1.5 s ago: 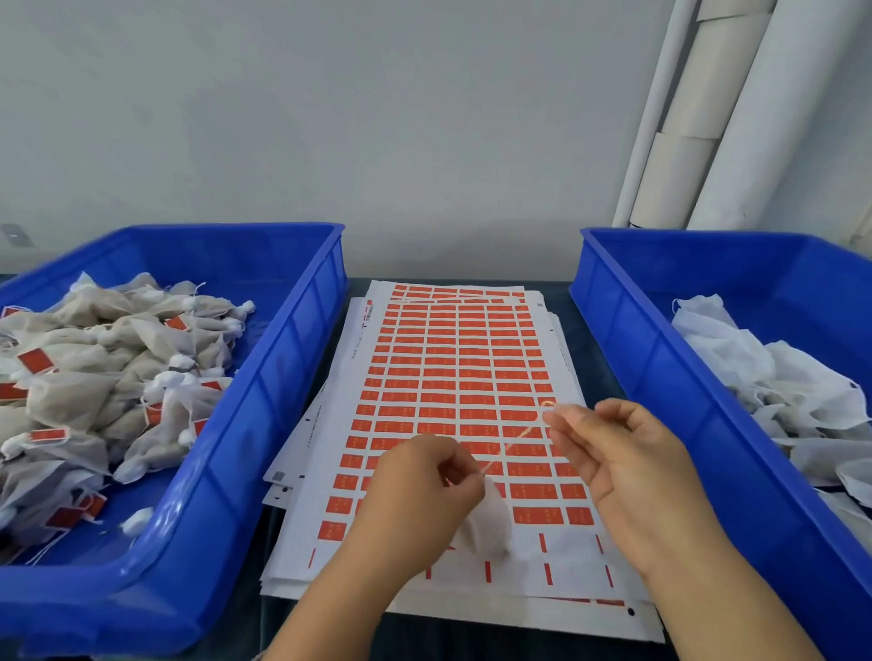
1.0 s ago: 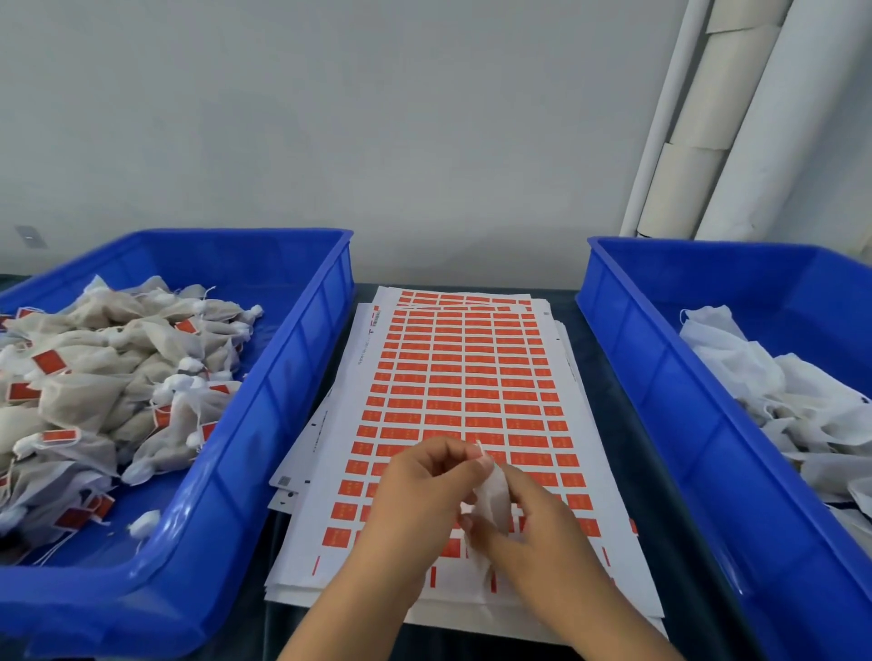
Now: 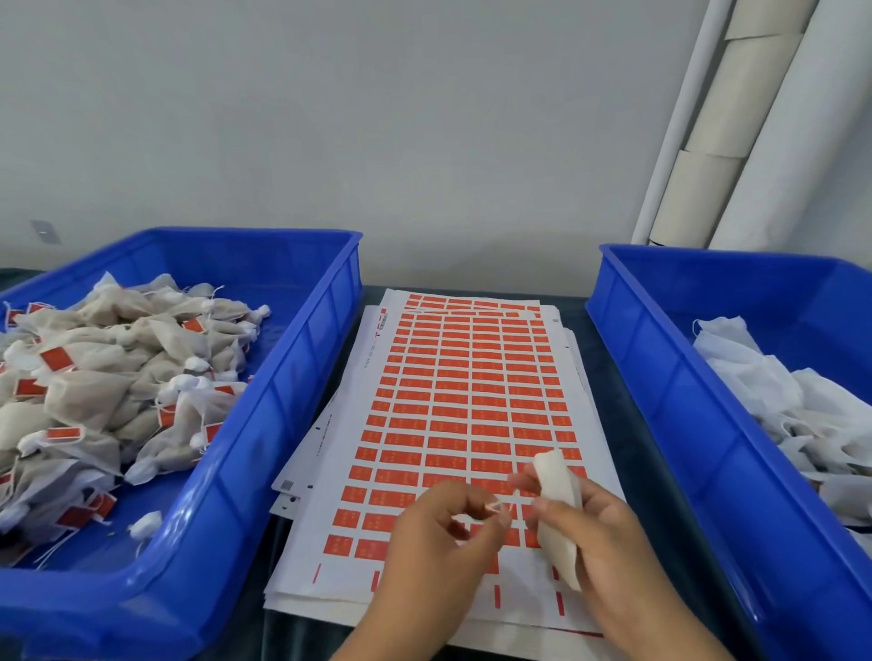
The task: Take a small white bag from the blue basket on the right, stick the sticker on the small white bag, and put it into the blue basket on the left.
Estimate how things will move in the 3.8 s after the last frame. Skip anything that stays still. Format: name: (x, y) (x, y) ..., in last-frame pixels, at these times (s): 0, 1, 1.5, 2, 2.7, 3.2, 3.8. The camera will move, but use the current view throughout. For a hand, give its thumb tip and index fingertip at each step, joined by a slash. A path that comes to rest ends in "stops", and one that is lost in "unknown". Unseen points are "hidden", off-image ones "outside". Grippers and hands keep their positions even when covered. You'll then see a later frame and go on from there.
small white drawstring bag: (559, 518) (539, 506) (551, 499) (551, 531) (558, 527) (558, 547) (578, 613)
left hand: (511, 500)/(507, 509) (505, 464)/(518, 475) (531, 491)/(521, 465) (519, 471)/(528, 463) (537, 481)/(541, 474) (488, 419)/(494, 429) (499, 568)/(470, 489)
right hand: (520, 491)/(515, 472) (507, 497)/(509, 484) (521, 477)/(517, 476) (523, 482)/(504, 459) (541, 483)/(515, 464) (511, 502)/(503, 471) (547, 524)/(546, 539)

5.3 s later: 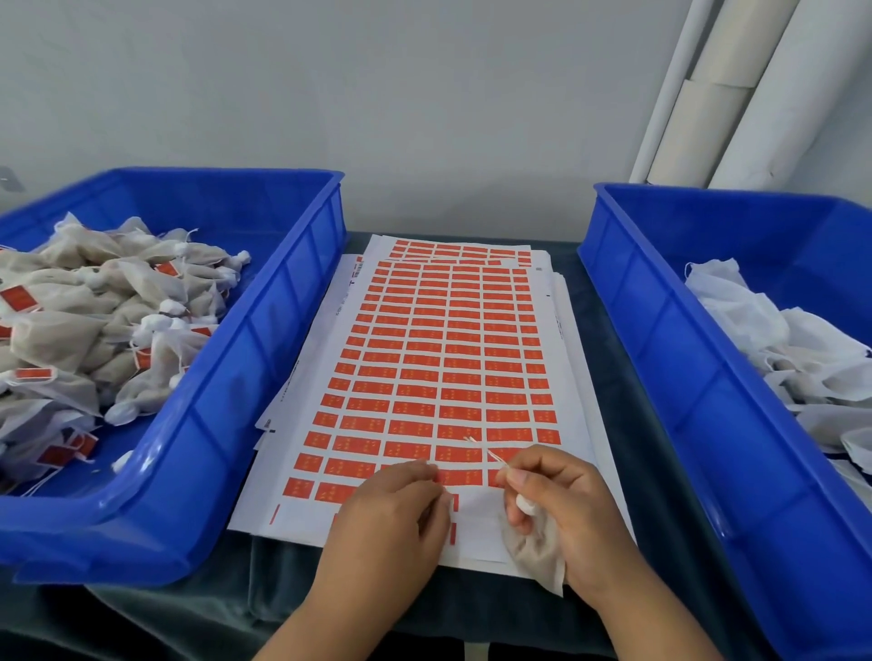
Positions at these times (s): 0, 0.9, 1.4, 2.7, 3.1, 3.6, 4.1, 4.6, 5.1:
small white drawstring bag: (535, 545) (526, 536) (543, 532) (544, 490) (544, 520) (502, 479) (177, 298) (105, 394) (126, 414)
red sticker: hidden (495, 432) (548, 435) (591, 445) (571, 433) (526, 422) (179, 183) (115, 360) hidden
left hand: (455, 494)/(457, 476) (463, 421)/(489, 428) (516, 416)/(547, 424) (596, 450)/(606, 448) (570, 426)/(571, 420) (524, 402)/(526, 406) (168, 177)/(163, 181) (100, 327)/(116, 337) (490, 399)/(509, 392)
right hand: (498, 467)/(492, 485) (516, 442)/(512, 443) (566, 427)/(552, 414) (582, 400)/(575, 408) (558, 437)/(561, 390) (516, 419)/(530, 361) (422, 439)/(428, 395) (389, 464)/(385, 433) (565, 388)/(549, 373)

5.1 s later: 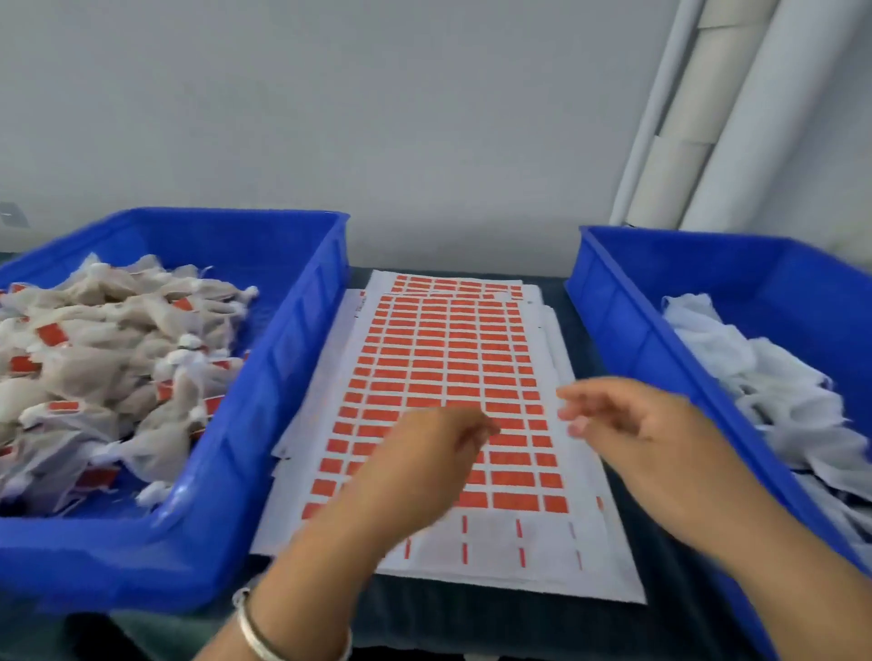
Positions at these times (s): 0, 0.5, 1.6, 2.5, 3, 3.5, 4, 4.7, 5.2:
small white drawstring bag: hidden (767, 395) (643, 374) (506, 526) (493, 467) (527, 476) (517, 477) (517, 468) (516, 458)
left hand: (495, 424)/(511, 417) (574, 513)/(573, 458) (631, 386)/(608, 337) (529, 478)/(529, 497) (480, 409)/(487, 411) (439, 427)/(437, 426) (515, 453)/(526, 458) (483, 435)/(502, 450) (488, 437)/(494, 434)
right hand: (563, 412)/(550, 399) (773, 402)/(747, 378) (633, 285)/(640, 272) (499, 387)/(496, 386) (457, 471)/(468, 445) (525, 442)/(497, 414) (467, 481)/(460, 462) (483, 459)/(491, 442) (483, 445)/(487, 444)

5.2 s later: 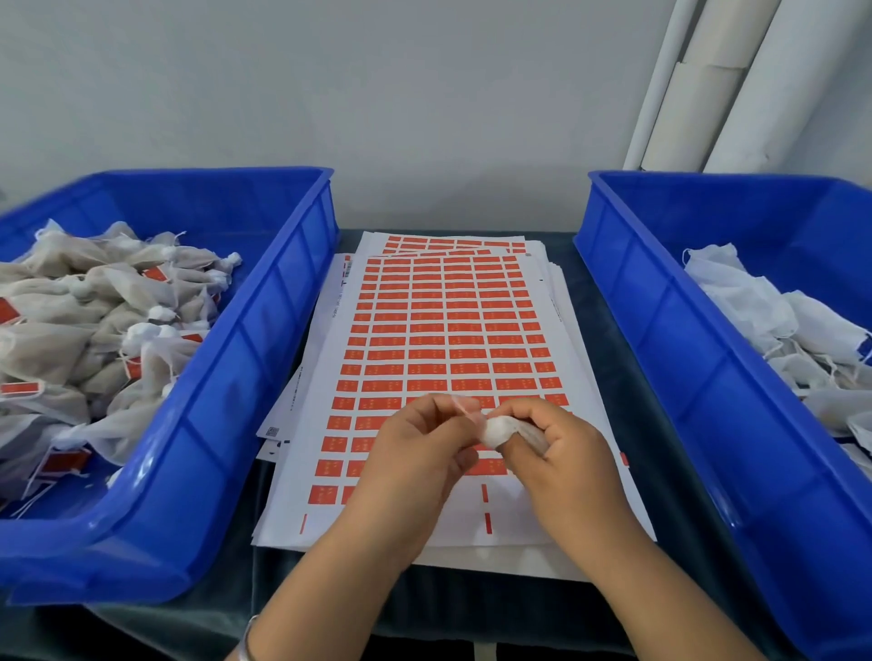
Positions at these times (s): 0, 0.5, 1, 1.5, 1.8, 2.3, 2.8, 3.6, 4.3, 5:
small white drawstring bag: (516, 435) (513, 477) (523, 490) (521, 494) (524, 495) (528, 506) (489, 511) (490, 524) (493, 530) (495, 534)
left hand: (485, 412)/(491, 409) (491, 427)/(474, 396) (505, 460)/(521, 427) (498, 460)/(490, 459) (474, 436)/(472, 434) (442, 383)/(448, 372) (439, 427)/(432, 397) (451, 507)/(435, 446) (442, 501)/(441, 485) (426, 481)/(428, 475)
right hand: (478, 421)/(482, 421) (484, 427)/(463, 439) (494, 451)/(472, 450) (490, 452)/(471, 441) (492, 456)/(477, 446) (495, 477)/(467, 446) (484, 436)/(456, 440) (480, 449)/(472, 425) (480, 454)/(477, 425) (486, 461)/(475, 435)

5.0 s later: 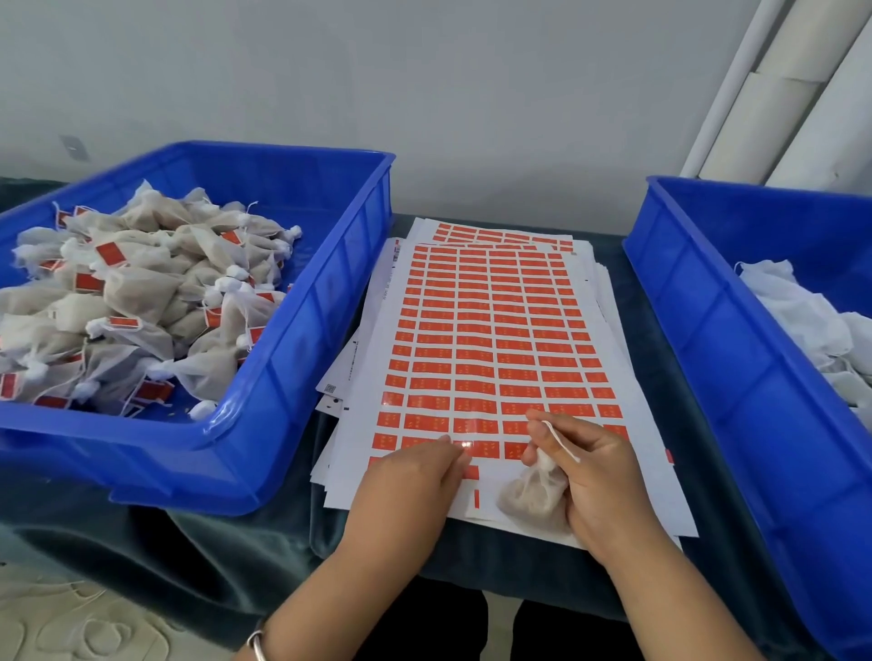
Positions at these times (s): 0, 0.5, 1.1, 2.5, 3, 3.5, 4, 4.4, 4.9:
small white drawstring bag: (534, 496) (532, 494) (533, 493) (532, 492) (533, 491) (544, 478) (555, 475) (563, 477) (571, 469)
red sticker: hidden hidden hidden hidden (444, 419) (557, 384) (579, 395) (592, 400) (604, 402)
left hand: (470, 445)/(469, 442) (486, 473)/(481, 439) (476, 461)/(479, 452) (449, 433)/(446, 448) (425, 403)/(440, 416) (533, 377)/(553, 376) (547, 382)/(565, 383) (559, 370)/(588, 383) (609, 404)/(624, 410)
right hand: (533, 429)/(521, 408) (534, 427)/(521, 407) (533, 428)/(516, 414) (533, 415)/(518, 399) (539, 403)/(533, 395) (586, 390)/(569, 384) (591, 371)/(597, 374) (596, 370)/(599, 372) (605, 365)/(598, 373)

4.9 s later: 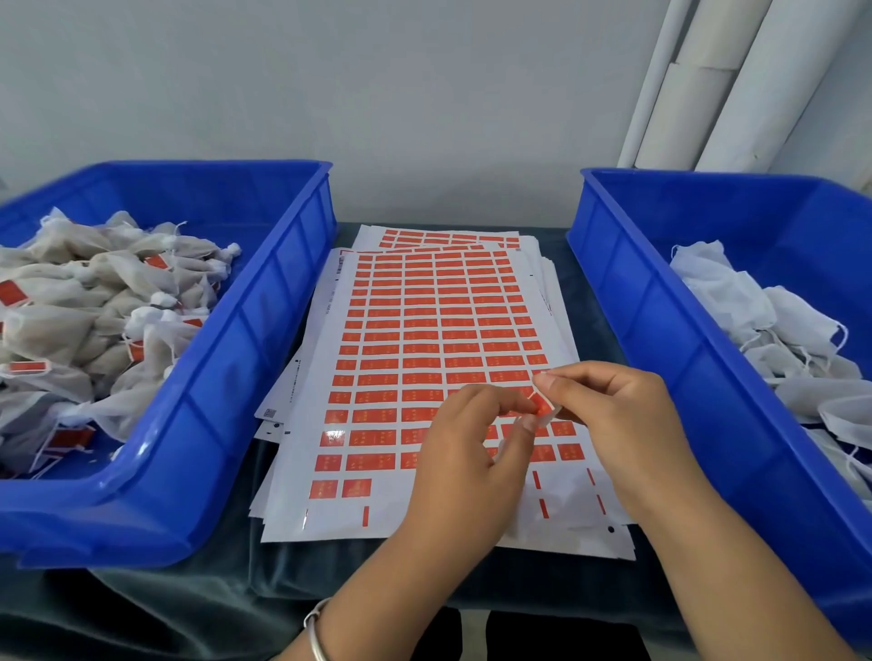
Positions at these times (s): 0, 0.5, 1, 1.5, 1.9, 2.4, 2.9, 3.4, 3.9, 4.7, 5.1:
small white drawstring bag: (507, 477) (515, 468) (486, 492) (319, 366) (22, 305) (108, 399) stops
small white drawstring bag: hidden hidden hidden hidden hidden hidden hidden (776, 348) (792, 345) (472, 388) (454, 414)
red sticker: (540, 403) (526, 401) (507, 397) (346, 250) (15, 166) (94, 367) stops
left hand: (542, 405)/(553, 412) (520, 405)/(532, 398) (498, 387)/(507, 397) (350, 246)/(356, 248) (57, 184)/(59, 184) (130, 276)/(149, 285) (518, 430)/(526, 419) (563, 451)/(572, 412) (567, 456)/(576, 416) (564, 429)/(508, 308) (442, 421)/(445, 412)
right hand: (538, 365)/(531, 375) (512, 405)/(514, 360) (491, 392)/(506, 333) (423, 388)/(430, 350) (382, 421)/(379, 393) (368, 444)/(360, 419) (534, 419)/(524, 417) (771, 320)/(755, 298) (783, 320)/(769, 328) (489, 317)/(509, 312) (494, 373)/(516, 371)

